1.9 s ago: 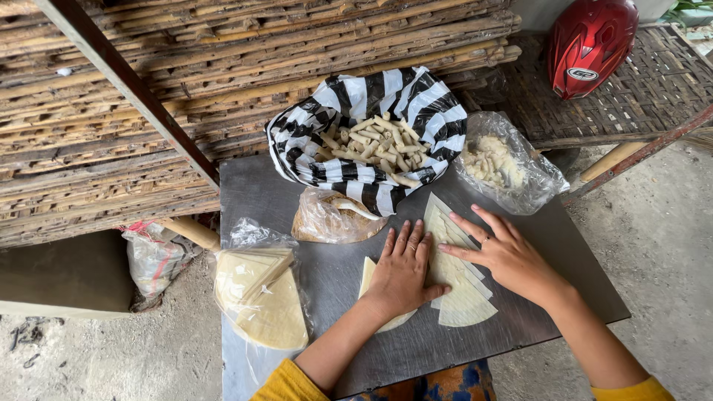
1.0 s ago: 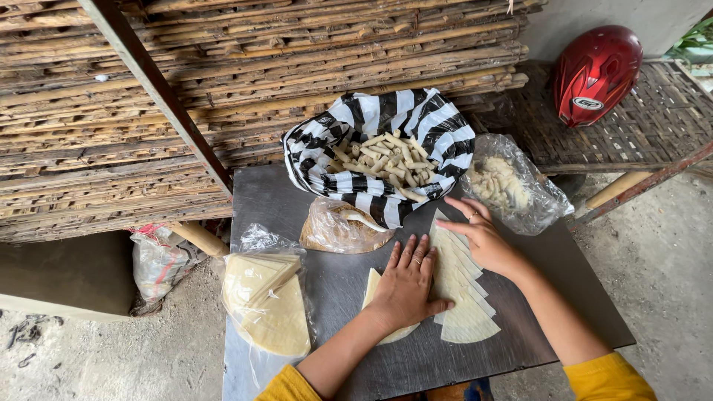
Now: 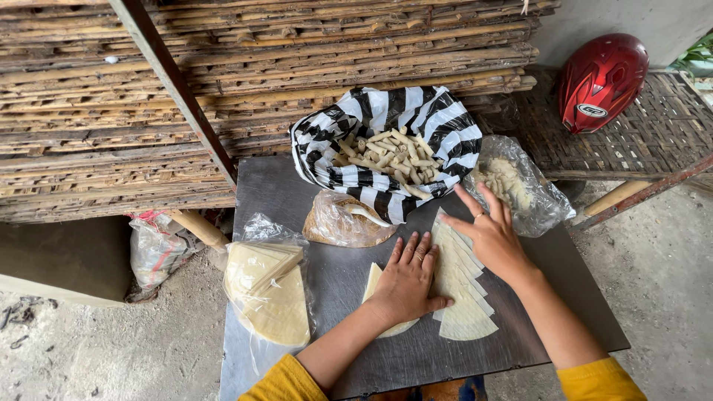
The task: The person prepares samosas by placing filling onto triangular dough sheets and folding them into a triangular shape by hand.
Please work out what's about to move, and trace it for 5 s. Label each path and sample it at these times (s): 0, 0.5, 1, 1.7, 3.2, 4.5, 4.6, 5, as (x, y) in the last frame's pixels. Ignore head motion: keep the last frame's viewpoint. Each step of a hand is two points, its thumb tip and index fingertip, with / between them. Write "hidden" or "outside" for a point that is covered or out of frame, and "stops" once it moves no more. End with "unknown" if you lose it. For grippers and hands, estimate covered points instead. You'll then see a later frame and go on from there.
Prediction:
right hand: (481, 228)/(441, 220) (478, 231)/(452, 226) (494, 251)/(457, 226) (492, 267)/(464, 247) (462, 311)/(456, 278) (501, 364)/(507, 358) (499, 365)/(488, 346) (474, 349)/(445, 316)

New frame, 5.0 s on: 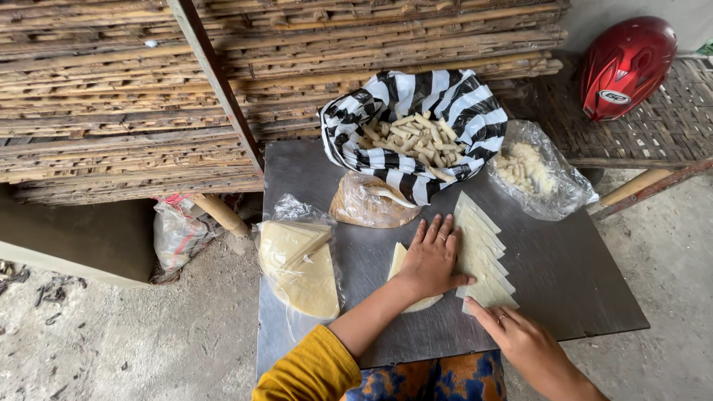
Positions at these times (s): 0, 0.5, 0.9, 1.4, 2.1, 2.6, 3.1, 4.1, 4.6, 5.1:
stack of triangular dough sheets: (405, 282) (405, 282) (389, 322) (388, 332) stops
triangular dough sheet: (487, 293) (491, 298) (489, 300) (498, 291) (568, 251) (581, 261) stops
triangular dough sheet: (485, 275) (485, 275) (485, 275) (485, 275) (485, 275) (482, 275) (548, 258) (555, 309) stops
triangular dough sheet: (475, 224) (475, 224) (475, 224) (475, 224) (475, 224) (475, 224) (475, 224) (477, 243) (521, 229) (492, 228)
triangular dough sheet: (469, 207) (469, 207) (469, 207) (469, 207) (469, 207) (469, 207) (469, 207) (469, 207) (469, 207) (473, 240)
left hand: (474, 283)/(454, 225) (471, 263)/(451, 217) (408, 272)/(388, 272) (477, 317)/(478, 283) (467, 318)/(461, 281) (467, 302)/(451, 277) (453, 311)/(441, 289) (441, 329)/(430, 304) (463, 242)/(464, 218) (455, 232)/(452, 206)
right hand: (500, 329)/(472, 297) (484, 319)/(486, 310) (497, 308)/(511, 301) (506, 294)/(520, 286) (573, 264)/(584, 248) (481, 300)/(477, 279) (568, 253)/(589, 231) (485, 264)/(474, 238) (533, 221)/(531, 188) (511, 212)/(502, 182)

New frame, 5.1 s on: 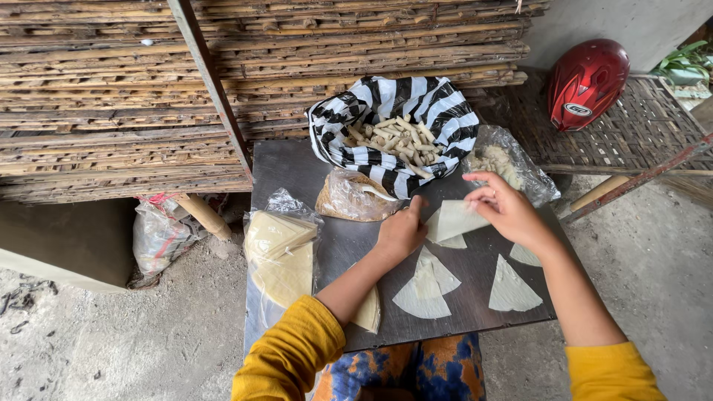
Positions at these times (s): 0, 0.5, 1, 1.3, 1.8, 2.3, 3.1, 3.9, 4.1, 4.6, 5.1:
triangular dough sheet: (422, 296) (422, 296) (422, 296) (417, 283) (422, 267) (467, 222) (455, 261) stops
triangular dough sheet: (439, 273) (439, 273) (439, 273) (439, 273) (439, 273) (439, 273) (429, 307) (423, 268) (443, 228) (415, 270) (413, 271)
triangular dough sheet: (458, 219) (463, 207) stops
triangular dough sheet: (442, 234) (417, 219) (411, 216) stops
left hand: (426, 226)/(423, 202) (397, 223)/(396, 213) (404, 280)/(394, 274) (403, 295)/(395, 282) (429, 325)/(422, 298) (416, 313)/(403, 307) (406, 307)/(400, 304) (415, 244)/(409, 236) (427, 232)/(419, 225) (398, 273)/(396, 261) (404, 273)/(395, 248)
right hand: (474, 206)/(466, 178) (479, 227)/(469, 205) (429, 319)/(422, 296) (420, 308)/(418, 291) (437, 266)/(438, 245) (485, 238)/(484, 224) (428, 329)/(424, 302) (446, 291)/(459, 267) (450, 291)/(462, 270) (453, 292)/(465, 277) (453, 291)/(463, 271)

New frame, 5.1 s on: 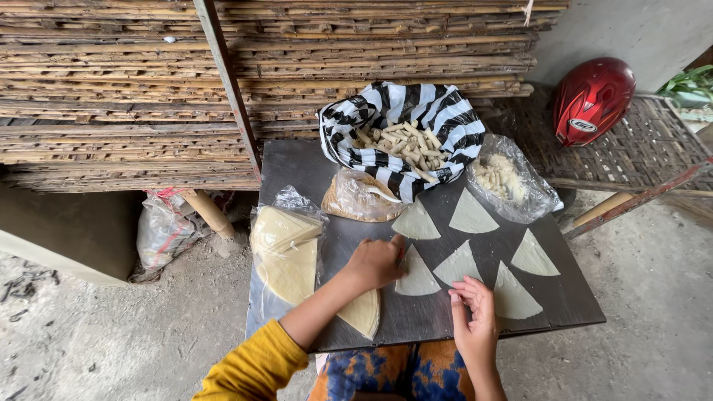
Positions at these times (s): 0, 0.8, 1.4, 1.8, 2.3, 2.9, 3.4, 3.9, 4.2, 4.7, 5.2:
white plastic spoon: (381, 193) (382, 186) (392, 179) (392, 178) (394, 183) (401, 171) (432, 186) (445, 220) stops
clear plastic bag of brown filling: (361, 198) (361, 198) (372, 188) (374, 190) (371, 194) (373, 191) (364, 192) stops
left hand: (406, 276)/(399, 251) (339, 201)/(338, 191) (354, 200)/(349, 176) (351, 197)/(346, 179) (361, 207)/(371, 197) (360, 204)/(365, 200) (361, 206)/(365, 199) (395, 234)/(410, 226) (394, 231)/(423, 214) (395, 232)/(425, 218) (391, 231)/(414, 208)
right hand: (453, 296)/(464, 277) (395, 196)/(392, 183) (406, 174)/(398, 175) (400, 171)/(393, 174) (417, 168)/(407, 175) (429, 157)/(419, 161) (468, 176)/(457, 179) (475, 212)/(464, 214) stops

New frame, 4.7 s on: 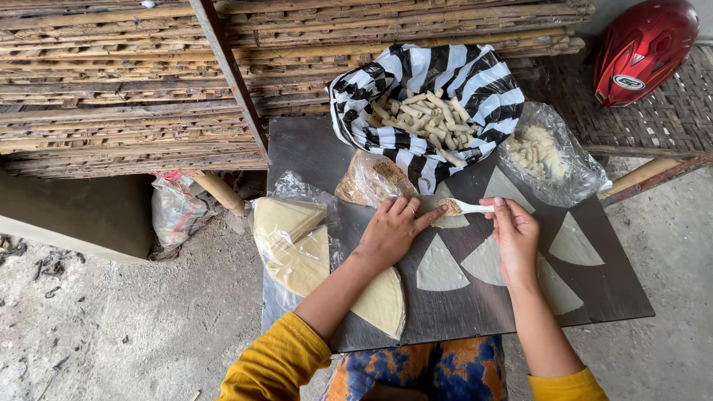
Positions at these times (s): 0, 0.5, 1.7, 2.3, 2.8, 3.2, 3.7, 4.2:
white plastic spoon: (466, 207) (467, 207) (466, 265) (460, 260) (463, 260) (468, 263) (500, 262) (525, 260)
left hand: (412, 221)/(445, 205) (408, 220)/(433, 194) (419, 271)/(444, 259) (422, 280)/(449, 265) (420, 281)/(439, 268) (426, 282)/(447, 267) (420, 291)/(453, 264) (498, 271)/(518, 260)
right hand: (498, 200)/(484, 202) (501, 202)/(486, 202) (502, 250)/(489, 257) (489, 247)/(478, 252) (495, 248)/(484, 252) (500, 251)/(488, 256) (544, 254)/(529, 259) (558, 249)/(543, 254)

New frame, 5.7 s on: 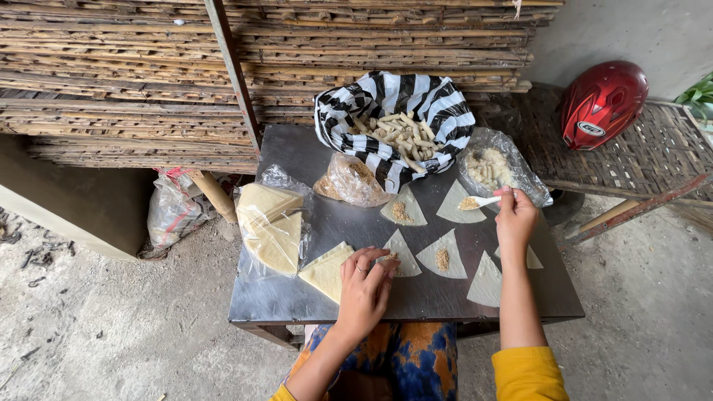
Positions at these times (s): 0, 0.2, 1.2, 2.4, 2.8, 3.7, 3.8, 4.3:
white plastic spoon: (480, 202) (478, 202) (478, 201) (513, 287) (514, 286) (545, 253) (540, 254) (535, 251)
right hand: (506, 186)/(496, 193) (505, 187)/(494, 193) (507, 185)/(498, 191) (544, 275)/(533, 279) (547, 274)/(537, 277) (583, 252)/(570, 254) (573, 250)/(563, 253) (551, 247)/(548, 248)

